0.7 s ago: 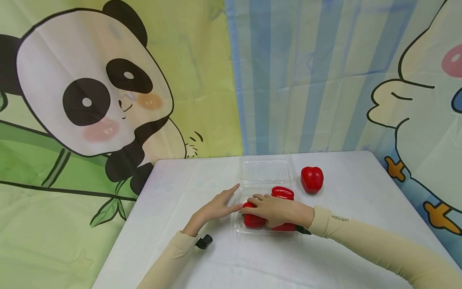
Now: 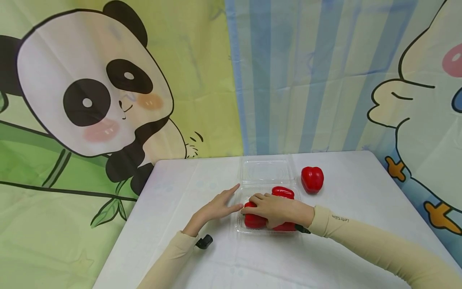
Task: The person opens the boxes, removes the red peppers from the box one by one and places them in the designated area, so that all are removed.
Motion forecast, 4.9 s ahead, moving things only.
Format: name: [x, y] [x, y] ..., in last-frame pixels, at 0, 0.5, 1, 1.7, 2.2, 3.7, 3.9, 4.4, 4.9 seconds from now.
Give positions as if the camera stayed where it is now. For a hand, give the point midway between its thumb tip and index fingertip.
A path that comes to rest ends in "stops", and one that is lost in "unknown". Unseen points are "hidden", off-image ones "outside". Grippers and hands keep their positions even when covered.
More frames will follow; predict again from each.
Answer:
red bell pepper: [255, 215] [255, 216] [255, 215] [256, 213] [257, 210] [265, 197] [267, 194] [275, 187] [286, 183]
right hand: [254, 223] [254, 223] [253, 221] [251, 217] [253, 216] [262, 203] [264, 200] [272, 193] [284, 189]

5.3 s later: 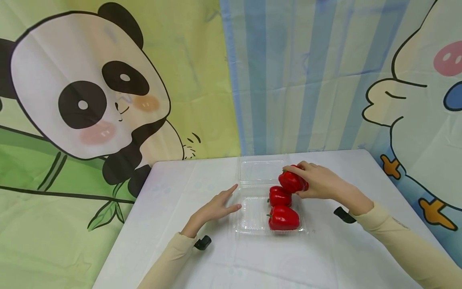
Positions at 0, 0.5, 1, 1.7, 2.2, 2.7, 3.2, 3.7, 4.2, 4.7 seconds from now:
red bell pepper: [292, 179] [307, 177] [325, 177] [334, 178] stops
right hand: [291, 184] [306, 180] [323, 181] [332, 181] [329, 180] [328, 179] stops

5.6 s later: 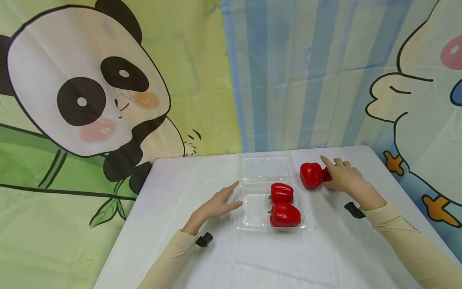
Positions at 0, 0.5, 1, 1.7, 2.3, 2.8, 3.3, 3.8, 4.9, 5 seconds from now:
right hand: [323, 173] [317, 173] [304, 176] [287, 192] [281, 199] [282, 199] [282, 198] [280, 196] stops

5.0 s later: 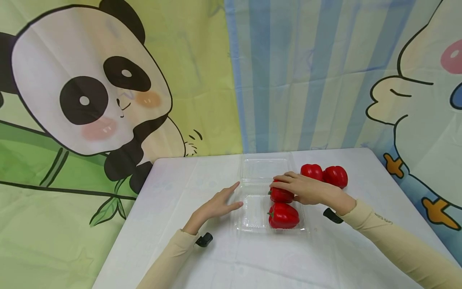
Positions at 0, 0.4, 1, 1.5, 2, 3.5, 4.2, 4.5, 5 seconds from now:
red bell pepper: [282, 193] [284, 191] [286, 190] [287, 189] [290, 189] [298, 189] [306, 189] [309, 190] [317, 191]
right hand: [283, 195] [284, 194] [286, 192] [288, 191] [290, 192] [298, 193] [307, 193] [310, 194] [317, 195]

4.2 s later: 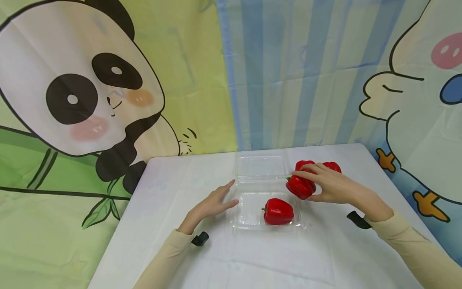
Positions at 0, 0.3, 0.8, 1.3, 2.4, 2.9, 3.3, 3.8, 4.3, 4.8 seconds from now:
red bell pepper: [301, 186] [304, 187] [312, 187] [315, 192] [311, 195] stops
right hand: [302, 189] [305, 191] [312, 191] [314, 196] [308, 197] [309, 197] [307, 196] stops

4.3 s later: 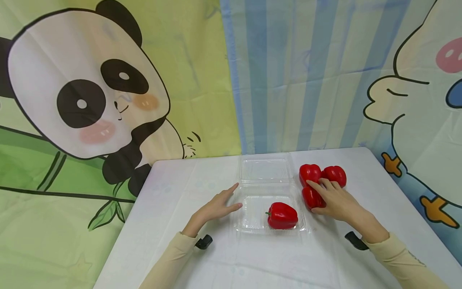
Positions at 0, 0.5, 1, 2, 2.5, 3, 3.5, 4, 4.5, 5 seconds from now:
red bell pepper: [282, 216] [282, 216] [282, 216] [282, 216] [281, 214] [281, 212] [280, 210] [278, 210] [276, 208] [278, 204]
right hand: [311, 199] [310, 197] [298, 201] [278, 224] [279, 220] [278, 216] [277, 216] [275, 215] [274, 213] [275, 209]

